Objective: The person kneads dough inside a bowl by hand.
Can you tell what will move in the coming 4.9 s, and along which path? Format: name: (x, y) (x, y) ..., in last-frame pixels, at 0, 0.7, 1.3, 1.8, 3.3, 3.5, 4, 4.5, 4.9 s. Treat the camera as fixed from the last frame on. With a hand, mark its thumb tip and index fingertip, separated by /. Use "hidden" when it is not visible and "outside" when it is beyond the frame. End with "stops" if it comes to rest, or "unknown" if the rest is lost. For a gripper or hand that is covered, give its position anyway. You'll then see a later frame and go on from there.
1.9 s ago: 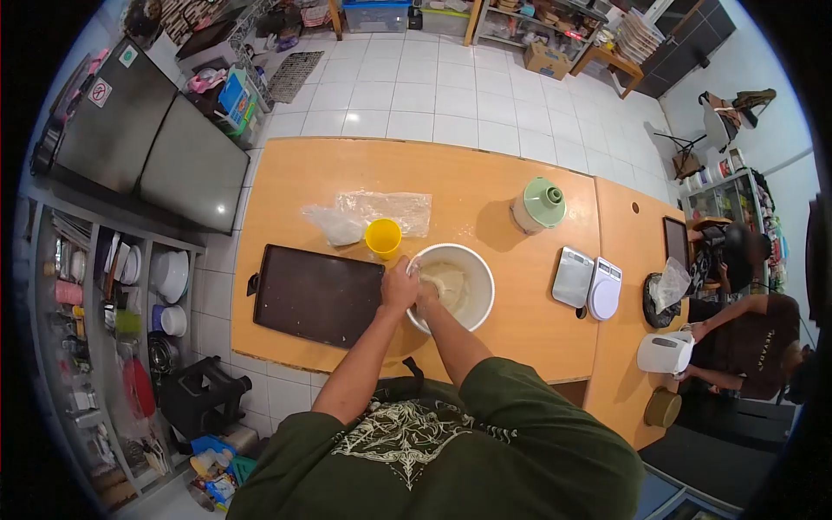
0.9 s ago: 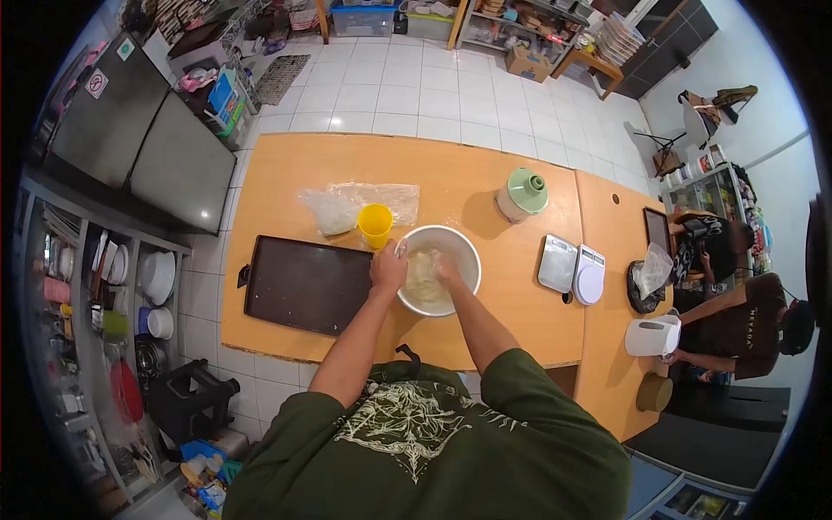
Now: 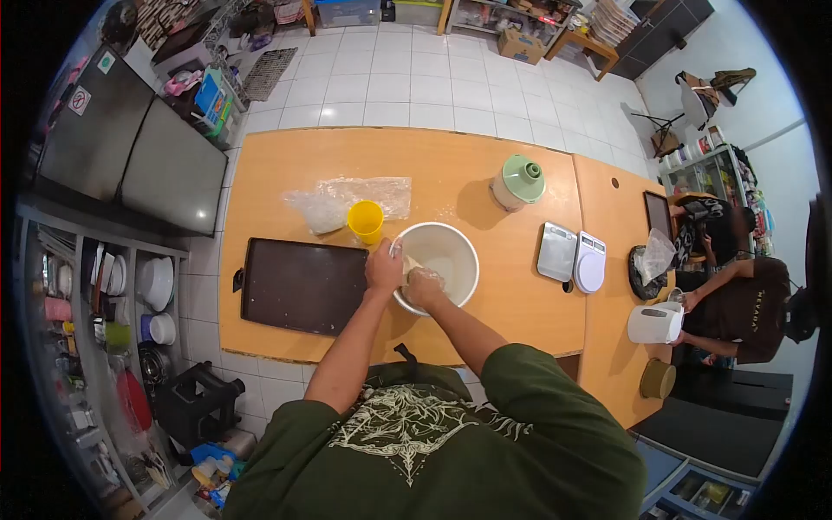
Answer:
pale dough lump: (413, 272) (418, 280) (416, 289) (415, 288) (419, 273) (416, 275) (416, 278) (416, 272) (417, 263)
right hand: (406, 283)/(413, 279) (426, 258)/(423, 254) (416, 289)/(414, 281) (422, 293)/(426, 283) (430, 253)/(434, 249) (422, 273)/(430, 278) (421, 271)/(422, 279) (405, 251)/(398, 256) (424, 246)/(413, 243)

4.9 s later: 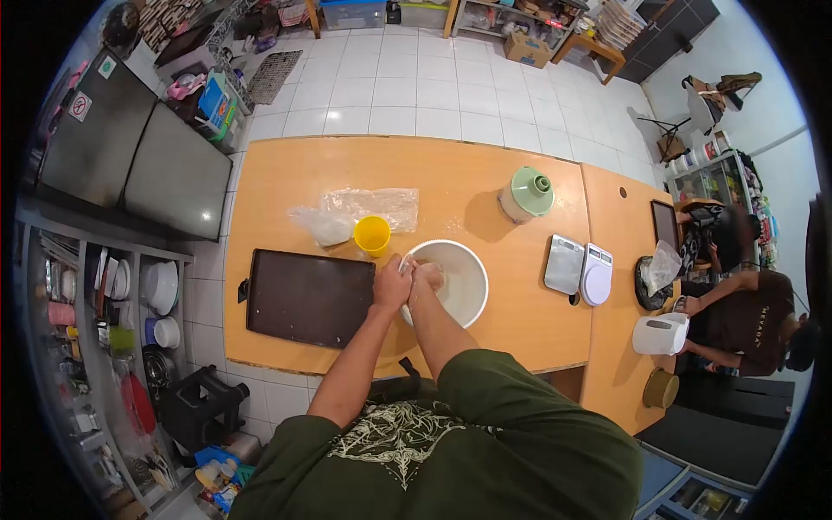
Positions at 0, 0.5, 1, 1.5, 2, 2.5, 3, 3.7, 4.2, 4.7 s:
right hand: (431, 258)/(420, 256) (456, 264)/(445, 250) (431, 294)/(433, 280) (411, 290)/(416, 262) (439, 264)/(443, 259) (429, 262)/(445, 250) (418, 285)/(424, 268) (439, 260)/(444, 252) (452, 256)/(448, 260) (425, 264)/(434, 252)

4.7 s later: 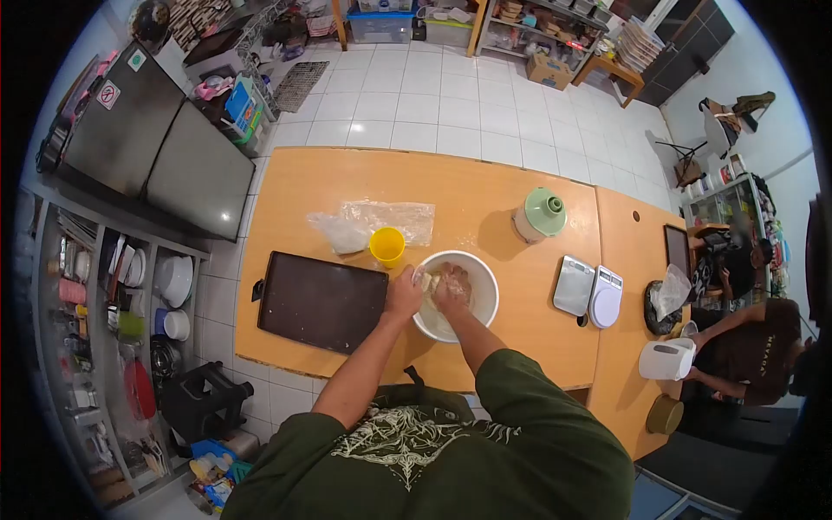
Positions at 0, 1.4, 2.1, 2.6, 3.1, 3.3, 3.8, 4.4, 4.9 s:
pale dough lump: (437, 281) (440, 299) (438, 289) (443, 293) (437, 293) (433, 297) (437, 299) (441, 324) (441, 295)
right hand: (437, 278)/(446, 267) (417, 299)/(418, 300) (455, 265)/(444, 269) (458, 284)/(453, 283) (452, 275)/(444, 277) (431, 298)/(431, 290) (429, 276)/(427, 274) (439, 320)/(444, 311) (426, 286)/(435, 279)

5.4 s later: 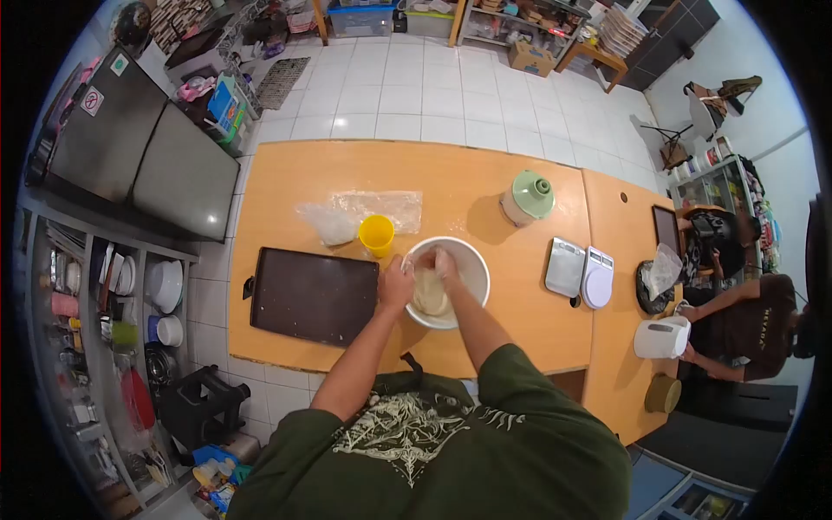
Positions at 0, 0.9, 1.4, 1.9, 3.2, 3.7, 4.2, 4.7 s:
right hand: (434, 246)/(428, 254) (422, 309)/(426, 306) (414, 289)/(420, 285) (434, 271)/(438, 269) (418, 298)/(424, 293) (448, 294)/(445, 290) (438, 296)/(441, 285) (451, 293)/(453, 269)

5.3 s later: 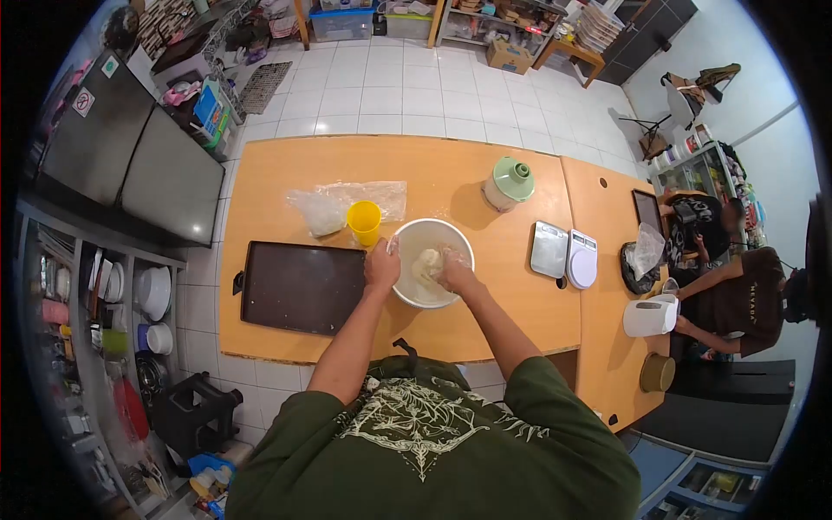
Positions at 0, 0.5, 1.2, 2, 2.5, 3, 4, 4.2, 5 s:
pale dough lump: (429, 268) (418, 279) (419, 277) (421, 276) (422, 274) (416, 266) (415, 267) (413, 265) (418, 252)
right hand: (434, 266)/(436, 253) (423, 282)/(425, 279) (410, 261)/(414, 270) (420, 256)/(425, 247) (400, 279)/(406, 253) (415, 250)/(418, 239) (416, 289)/(427, 258) (412, 285)/(420, 260) (416, 257)/(424, 240)

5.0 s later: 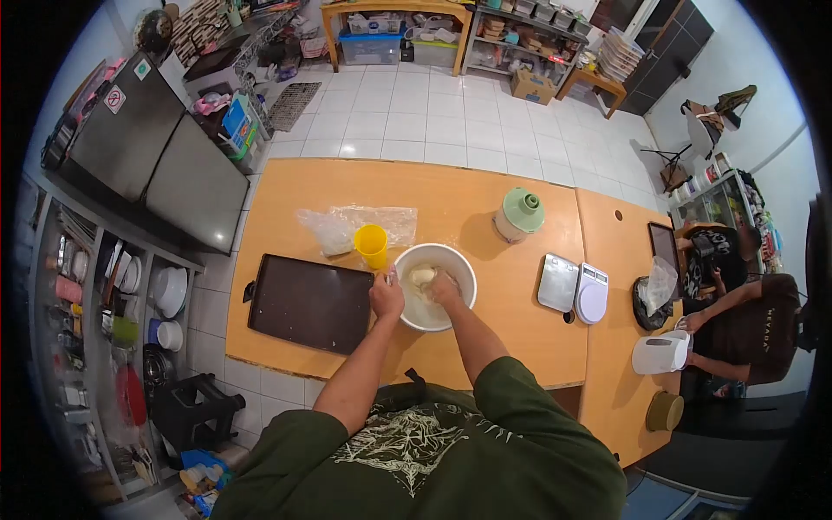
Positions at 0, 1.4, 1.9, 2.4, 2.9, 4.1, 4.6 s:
pale dough lump: (424, 278) (421, 281) (420, 282) (419, 284) (424, 285) (417, 312) (415, 315)
right hand: (422, 283)/(431, 267) (430, 291)/(438, 277) (426, 295)/(432, 289) (430, 299)/(428, 283) (425, 276)/(437, 272) (416, 302)/(425, 296) (407, 325)/(417, 295)

